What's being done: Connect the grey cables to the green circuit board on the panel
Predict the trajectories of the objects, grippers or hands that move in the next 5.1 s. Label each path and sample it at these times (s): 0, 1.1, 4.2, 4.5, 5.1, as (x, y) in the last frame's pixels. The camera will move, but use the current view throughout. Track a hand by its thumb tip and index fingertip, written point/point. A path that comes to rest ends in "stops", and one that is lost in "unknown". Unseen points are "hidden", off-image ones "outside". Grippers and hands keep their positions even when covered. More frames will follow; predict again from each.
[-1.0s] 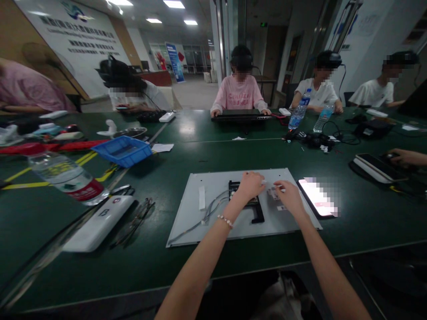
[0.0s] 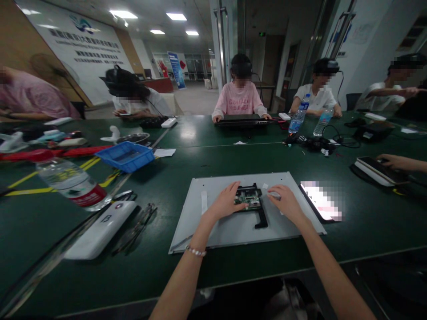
left hand: (246, 205)/(240, 182) (246, 205)/(241, 183) (249, 197)/(255, 193) (232, 186)/(236, 180) (232, 193)/(235, 186)
right hand: (270, 195)/(267, 193) (271, 195)/(266, 194) (270, 186)/(264, 176) (269, 187)/(264, 182) (264, 186)/(260, 188)

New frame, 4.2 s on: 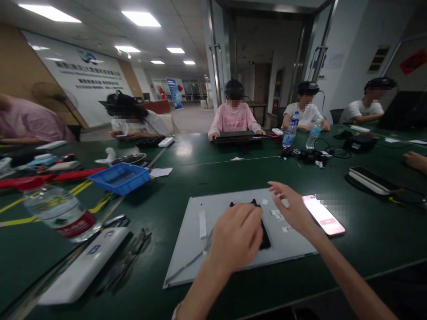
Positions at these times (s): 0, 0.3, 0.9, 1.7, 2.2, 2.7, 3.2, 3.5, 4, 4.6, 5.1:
left hand: (252, 215)/(258, 210) (233, 204)/(237, 197) (234, 210)/(236, 203) (234, 210)/(236, 203) (234, 210)/(236, 204) (234, 210)/(237, 203) (234, 210)/(237, 203) (234, 209)/(238, 203) (234, 209)/(237, 203) (219, 214)/(218, 202) (210, 228)/(212, 216)
right hand: (272, 201)/(265, 191) (271, 202)/(265, 197) (265, 201)/(262, 204) (251, 202)/(247, 204) (252, 203)/(249, 205) (251, 202)/(249, 204) (251, 203)/(248, 204) (250, 203)/(248, 204) (268, 200)/(264, 201) (279, 214)/(275, 210) (278, 214)/(276, 210)

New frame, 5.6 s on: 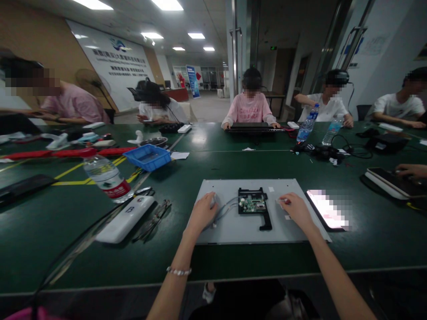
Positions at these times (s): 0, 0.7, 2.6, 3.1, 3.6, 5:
small white tape piece: (271, 188) (271, 188) (269, 188) hidden hidden (245, 187)
left hand: (217, 204)/(217, 195) (211, 202)/(214, 190) (244, 198)/(240, 186) stops
right hand: (281, 202)/(279, 200) (282, 204)/(280, 198) (273, 190)/(270, 192) (248, 186)/(247, 188) (246, 189)/(245, 191) (247, 190)/(244, 190)

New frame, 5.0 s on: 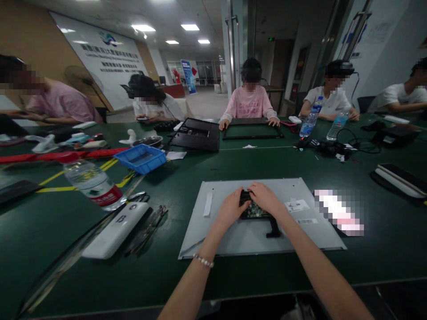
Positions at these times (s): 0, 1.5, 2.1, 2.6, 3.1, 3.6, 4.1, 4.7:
left hand: (249, 202)/(245, 189) (270, 216)/(275, 205) (269, 216)/(275, 210) (269, 216)/(275, 210) (270, 216)/(276, 210) (270, 216)/(276, 211) (271, 217)/(277, 209) (215, 190)/(218, 182)
right hand: (251, 193)/(247, 192) (277, 205)/(276, 204) (277, 207)/(273, 206) (277, 208)/(272, 208) (277, 208)/(272, 208) (277, 208)/(272, 207) (280, 205)/(276, 204) (285, 203)/(280, 201)

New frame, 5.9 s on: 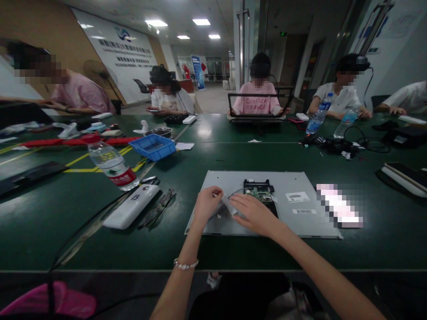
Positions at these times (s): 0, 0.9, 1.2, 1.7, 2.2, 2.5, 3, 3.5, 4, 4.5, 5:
long white tape strip: (227, 204) (230, 205) (231, 207) (225, 198) (223, 193) (213, 190) stops
small white tape piece: (250, 180) (250, 180) (250, 180) (250, 180) (250, 180) (250, 180) (254, 179) (255, 178) (287, 188) (282, 185) (280, 186)
left hand: (223, 193)/(223, 193) (229, 208)/(228, 196) (231, 210)/(230, 199) (236, 216)/(238, 212) (222, 205)/(225, 205) (213, 202)/(215, 205) (254, 183)/(255, 182) (255, 176)/(255, 179) (285, 185)/(285, 187) (253, 184)/(254, 175) (251, 197)/(249, 176)
right hand: (235, 219)/(228, 203) (229, 256)/(228, 219) (252, 232)/(245, 218) (279, 202)/(275, 195) (289, 193)/(287, 189) (291, 195)/(290, 189) (292, 192)/(289, 189) (292, 192)/(288, 189) (294, 190)/(289, 188) (292, 191)/(288, 185) (284, 188)/(282, 189)

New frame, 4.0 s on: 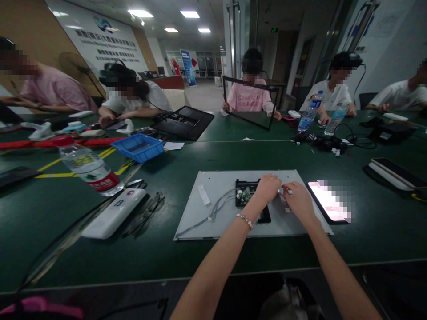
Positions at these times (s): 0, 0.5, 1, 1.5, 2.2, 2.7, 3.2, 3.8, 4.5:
small white tape piece: (280, 188) (274, 185) (273, 186) (273, 184) (240, 180) (273, 180) stops
left hand: (277, 185)/(278, 187) (245, 186)/(246, 176) (243, 199)/(240, 177) (246, 203)/(242, 180) (246, 204)/(239, 176) (243, 193)/(237, 173) (205, 186)/(206, 174) (203, 189)/(210, 179) (206, 184)/(209, 177)
right hand: (287, 190)/(282, 188) (284, 190)/(280, 185) (276, 187)/(274, 189) (276, 186)/(277, 189) (240, 185)/(240, 177) (277, 182)/(274, 182) (282, 191)/(279, 184) (285, 189)/(283, 189) (274, 185)/(272, 179)

